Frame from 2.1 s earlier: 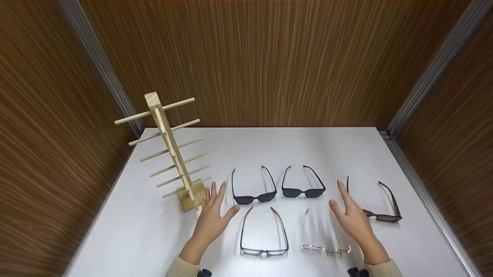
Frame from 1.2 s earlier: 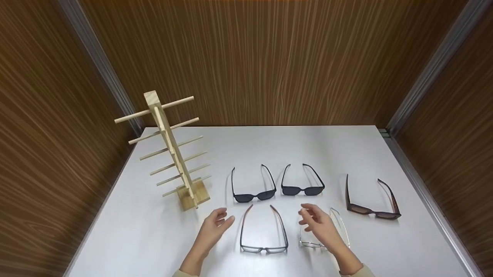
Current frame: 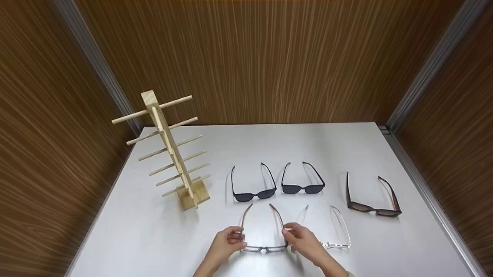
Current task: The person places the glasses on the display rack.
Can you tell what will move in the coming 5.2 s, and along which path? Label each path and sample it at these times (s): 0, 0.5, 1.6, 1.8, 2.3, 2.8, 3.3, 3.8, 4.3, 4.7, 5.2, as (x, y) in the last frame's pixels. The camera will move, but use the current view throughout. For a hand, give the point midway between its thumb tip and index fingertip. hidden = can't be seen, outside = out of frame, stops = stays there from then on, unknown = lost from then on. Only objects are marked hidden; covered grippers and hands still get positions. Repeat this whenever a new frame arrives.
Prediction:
gray eyeglasses with brown temples: (264, 249) (263, 247) (254, 239) (252, 238) (244, 233) (234, 231) (221, 227) (212, 225) (206, 217) (203, 211) (200, 209)
left hand: (250, 235) (248, 235) (238, 227) (235, 227) (226, 223) (215, 221) (201, 220) (192, 217) (185, 210) (183, 206) (180, 204)
right hand: (286, 226) (283, 231) (275, 221) (273, 219) (265, 214) (255, 209) (239, 204) (230, 201) (223, 193) (220, 189) (216, 187)

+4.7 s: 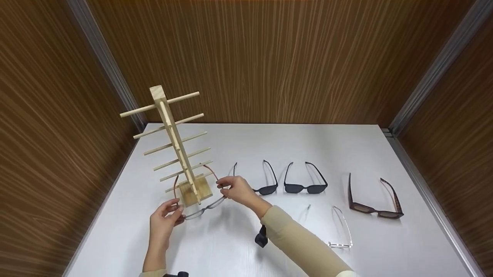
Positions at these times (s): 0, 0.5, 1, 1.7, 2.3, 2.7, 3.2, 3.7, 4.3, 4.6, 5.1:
gray eyeglasses with brown temples: (206, 208) (202, 205) (199, 200) stops
left hand: (186, 202) (183, 200) (182, 195) (181, 193) (177, 192) (173, 194) (172, 201) (176, 206) (192, 211) (199, 210) (209, 210)
right hand: (223, 186) (219, 184) (217, 179) (215, 178) (220, 177) (227, 175) (230, 177) (233, 182) (239, 188) (243, 191) (254, 194)

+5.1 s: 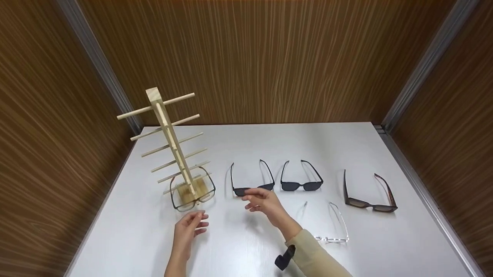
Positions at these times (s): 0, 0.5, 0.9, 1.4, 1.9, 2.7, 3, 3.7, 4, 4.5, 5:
left hand: (207, 210) (219, 209) (228, 208) (242, 209) (258, 207) (286, 212) (293, 217) (306, 226) stops
right hand: (251, 193) (261, 195) (274, 195) (293, 194) (315, 194) (352, 206) (362, 211) (352, 230) (349, 233) stops

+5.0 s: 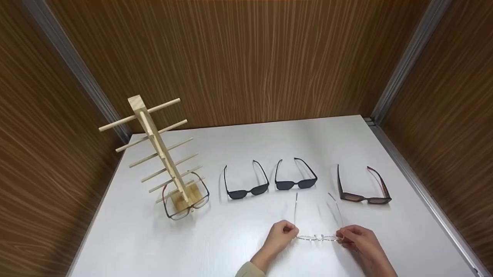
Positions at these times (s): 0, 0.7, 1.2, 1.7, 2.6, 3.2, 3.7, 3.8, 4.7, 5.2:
thin metal wire-frame eyeglasses: (318, 238) (311, 230) (303, 224) (295, 223) (277, 213) (262, 209) (249, 213) (247, 213) (222, 216) (210, 214)
left hand: (301, 228) (295, 220) (285, 216) (277, 214) (258, 208) (244, 205) (230, 208) (228, 209) (203, 215) (190, 214)
right hand: (343, 230) (335, 218) (327, 212) (318, 210) (300, 199) (285, 194) (271, 195) (269, 196) (244, 196) (231, 192)

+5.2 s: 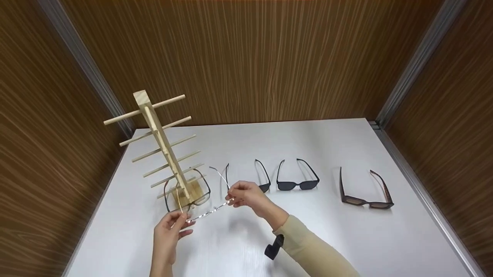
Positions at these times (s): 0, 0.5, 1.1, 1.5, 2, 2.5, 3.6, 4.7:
thin metal wire-frame eyeglasses: (211, 212) (202, 205) (194, 198) (189, 193) stops
left hand: (191, 210) (183, 204) (176, 197) (171, 195) (168, 193) (168, 195) (166, 198) (182, 211)
right hand: (232, 191) (224, 185) (217, 177) (211, 175) (209, 175) (208, 178) (215, 178) (226, 190)

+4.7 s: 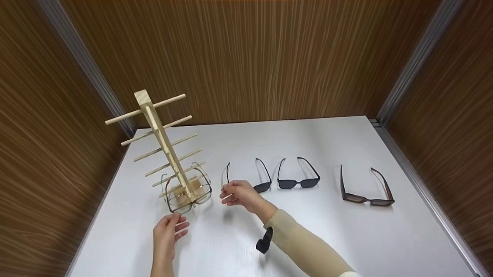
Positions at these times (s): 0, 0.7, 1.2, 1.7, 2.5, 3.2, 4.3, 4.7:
left hand: (184, 210) (205, 215) (215, 215) (226, 212) (233, 204) (233, 192) (235, 187) (235, 188)
right hand: (227, 189) (234, 196) (241, 201) (253, 200) (273, 192) (277, 185) (273, 181) (272, 181)

